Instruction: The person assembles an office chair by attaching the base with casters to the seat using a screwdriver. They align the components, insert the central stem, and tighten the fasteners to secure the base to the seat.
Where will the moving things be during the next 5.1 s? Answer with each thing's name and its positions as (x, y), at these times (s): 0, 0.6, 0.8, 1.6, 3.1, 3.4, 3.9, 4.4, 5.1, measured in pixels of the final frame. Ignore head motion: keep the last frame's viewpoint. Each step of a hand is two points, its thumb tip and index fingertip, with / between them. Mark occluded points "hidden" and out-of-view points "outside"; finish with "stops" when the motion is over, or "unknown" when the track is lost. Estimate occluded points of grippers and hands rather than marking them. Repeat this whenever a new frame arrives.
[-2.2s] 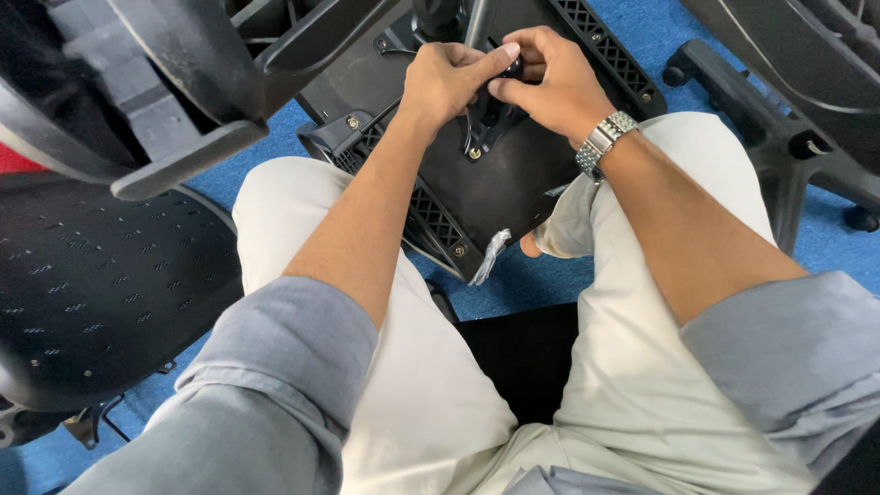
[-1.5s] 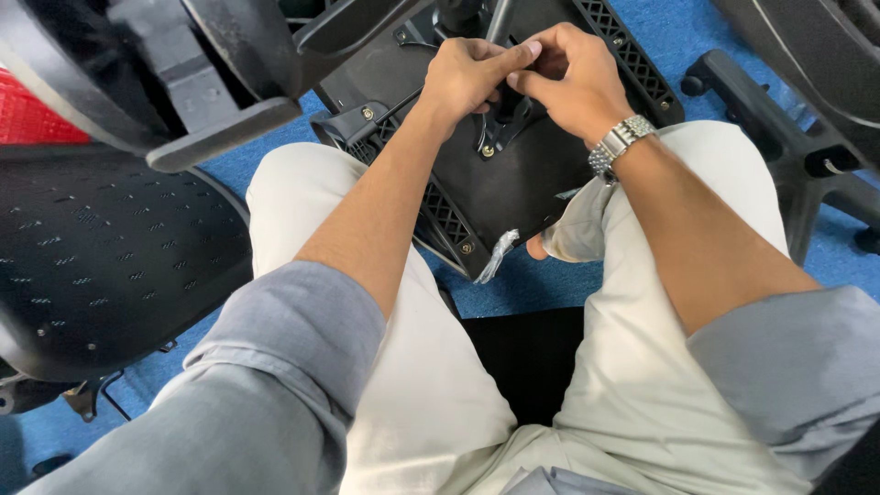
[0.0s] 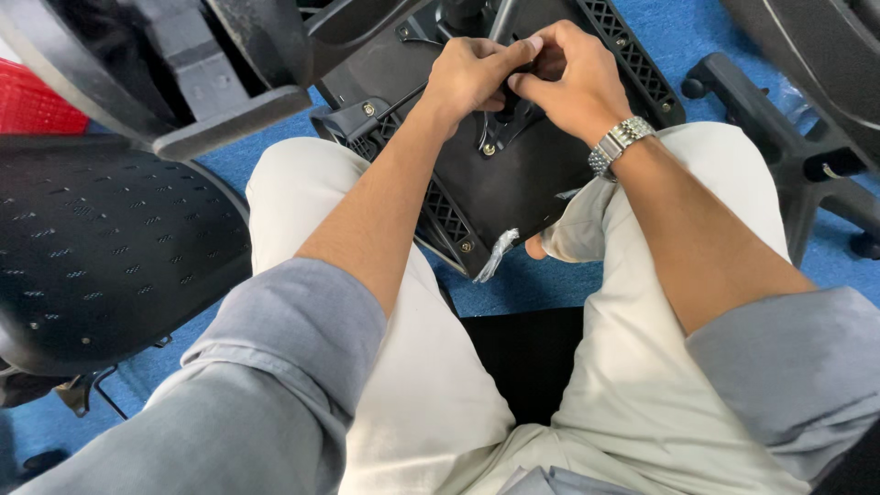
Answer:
right hand: (515, 81)/(535, 51) (512, 81)/(531, 50) (509, 77)/(544, 55) (516, 97)/(524, 65) (512, 86)/(544, 66) (516, 92)/(530, 55) (508, 93)/(539, 64) (512, 90)/(540, 64) (516, 98)/(516, 61)

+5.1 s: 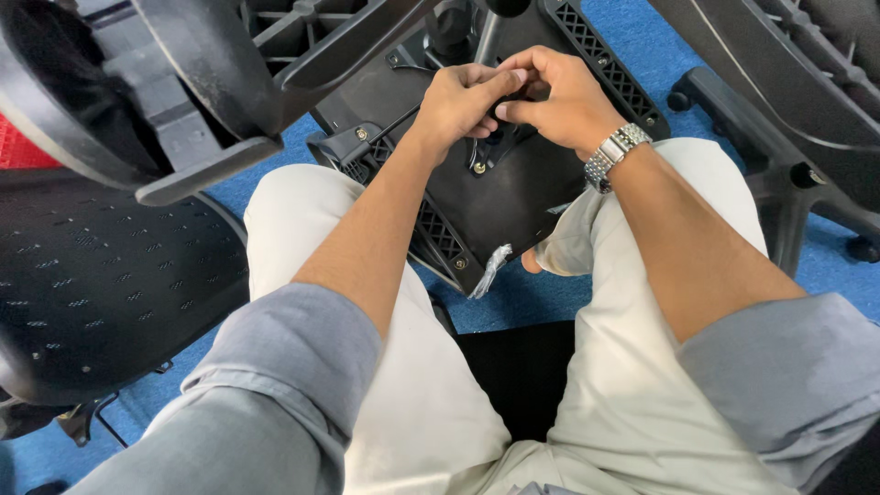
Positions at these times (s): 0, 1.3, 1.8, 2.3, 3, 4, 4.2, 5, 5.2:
black-handled screwdriver: (513, 96) (505, 90) (504, 94) (510, 105) (462, 122) (465, 122) (467, 122) (462, 90) (480, 98)
brass screw with washer: (478, 168) (478, 168) (478, 168) (478, 168) (485, 163) (492, 164) (492, 164) (487, 175) (499, 159)
left hand: (518, 75)/(507, 89) (511, 68)/(507, 83) (510, 70)/(510, 92) (526, 84)/(521, 99) (466, 30)/(464, 58) (479, 36)/(472, 62) (479, 35)/(475, 62) (484, 57)/(479, 81) (503, 91)/(494, 103)
right hand: (503, 115)/(502, 80) (502, 107)/(515, 75) (495, 114)/(509, 86) (506, 120)/(503, 88) (488, 165)/(490, 144) (492, 165)/(499, 162) (492, 164)/(498, 157) (479, 165)/(476, 165) (495, 162)/(487, 157)

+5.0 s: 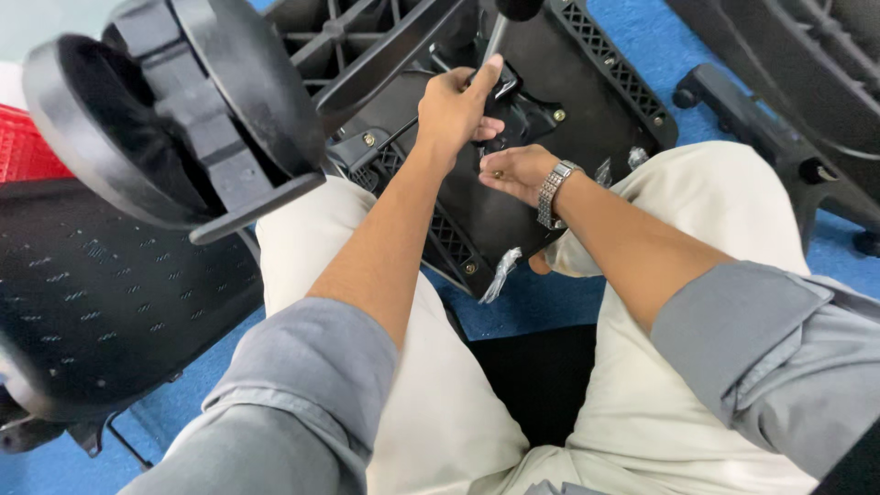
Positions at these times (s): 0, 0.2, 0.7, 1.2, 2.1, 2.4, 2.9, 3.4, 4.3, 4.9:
black-handled screwdriver: (474, 88) (493, 97) (495, 113) (512, 118) (531, 125) (531, 121) (563, 130) (627, 73) (630, 59) (626, 59)
brass screw with washer: (496, 173) (509, 159) (704, 127) outside outside outside hidden hidden hidden hidden
black five-star chair base with casters: (364, 34) (364, 34) (364, 34) (364, 34) (364, 34) (364, 34) (364, 34) outside outside outside
left hand: (498, 56)/(492, 79) (517, 90)/(506, 102) (516, 117)/(508, 107) (533, 127)/(527, 115) (558, 130)/(548, 118) (556, 128)/(549, 115) (550, 136)/(535, 120) outside outside (544, 121)/(548, 129)
right hand: (488, 163)/(486, 163) (505, 161)/(497, 155) (631, 145)/(627, 137) outside outside (721, 141)/(729, 134) (557, 166)/(560, 117) (600, 73)/(620, 70) (611, 58)/(633, 54) (608, 58)/(631, 47)

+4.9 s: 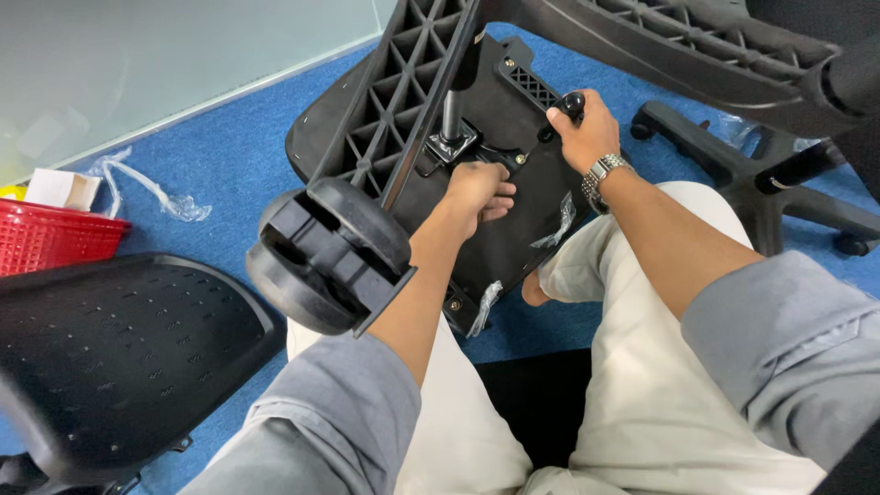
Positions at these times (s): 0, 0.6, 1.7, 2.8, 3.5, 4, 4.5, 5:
black-handled screwdriver: (567, 110) (561, 97) (554, 87) (541, 120) (549, 115) (541, 125) (544, 113) (542, 94)
left hand: (503, 171)/(508, 177) (521, 149)/(525, 151) (536, 120)/(556, 105) (539, 124)/(540, 97) (548, 130)/(558, 128) (500, 89)/(508, 91) (518, 108)/(532, 97) (520, 116)/(539, 99)
right hand: (550, 111)/(570, 100) (547, 103)/(567, 94) (541, 93)/(563, 79) (541, 105)/(562, 113) (549, 123)/(551, 111) (534, 108)/(565, 116) (540, 82)/(568, 68) (525, 96)/(547, 84)

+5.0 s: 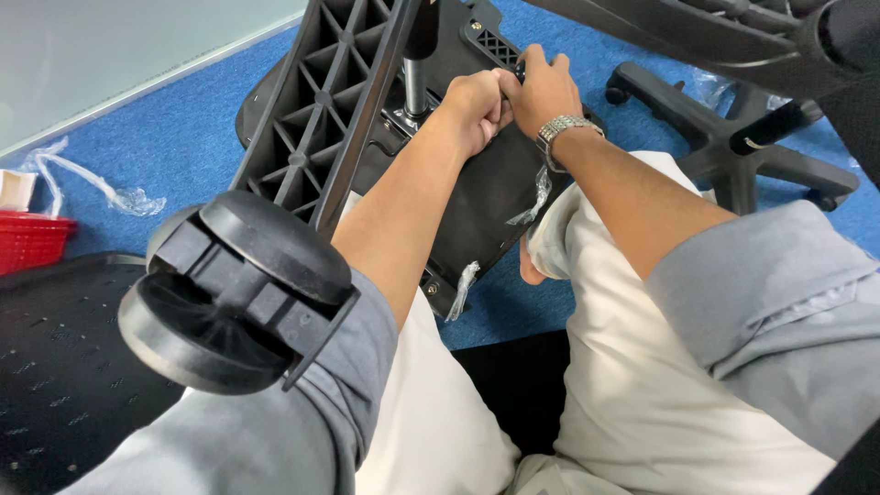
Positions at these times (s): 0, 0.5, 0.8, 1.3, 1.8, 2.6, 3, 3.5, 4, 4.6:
left hand: (496, 100)/(514, 81) (499, 100)/(509, 93) (504, 105)/(513, 89) (507, 107)/(521, 91) (508, 109)/(520, 91) (506, 85)/(517, 77) (499, 51)/(505, 68) (492, 42)/(512, 69) (486, 46)/(504, 74) (465, 69)/(474, 74)
right hand: (499, 78)/(522, 65) (505, 80)/(507, 55) (505, 78)/(525, 62) (516, 76)/(525, 60) (519, 84)/(517, 58) (513, 71)/(542, 54) (512, 75)/(541, 52) (520, 76)/(549, 46) (530, 97)/(521, 75) (524, 81)/(533, 38)

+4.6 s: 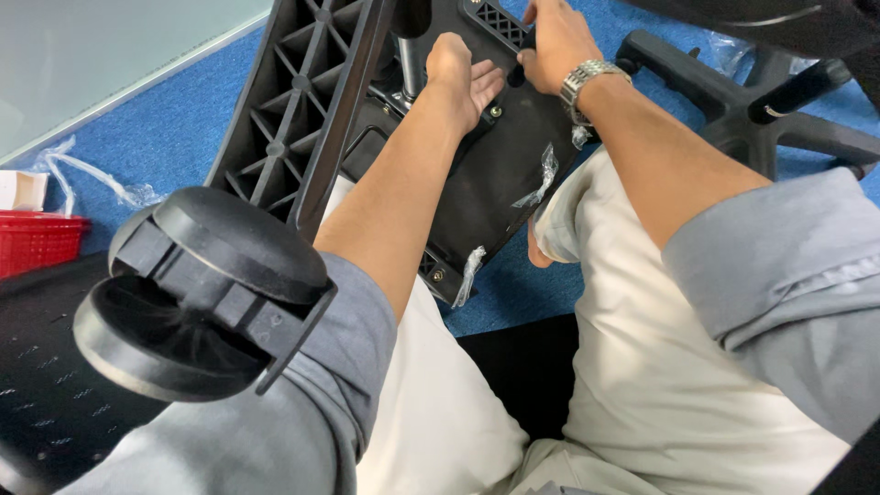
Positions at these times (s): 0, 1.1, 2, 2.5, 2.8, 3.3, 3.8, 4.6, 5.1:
black-handled screwdriver: (521, 66) (529, 67) (525, 66) (537, 43) (531, 68) (539, 44) (532, 63) (538, 64) (530, 51)
left hand: (462, 49)/(472, 55) (485, 37)/(503, 47) (471, 27)/(499, 49) (466, 31)/(496, 50) (466, 30)/(496, 50) (466, 29)/(497, 48) (472, 36)/(497, 50) (453, 49)/(479, 46) (452, 44)/(482, 45)
right hand: (524, 59)/(532, 12) (523, 41)/(557, 8) (522, 40)/(547, 17) (528, 52)/(541, 18) (532, 39)/(559, 17) (532, 49)/(551, 8) (528, 41)/(546, 5) (538, 41)/(551, 5) (525, 47)/(539, 10)

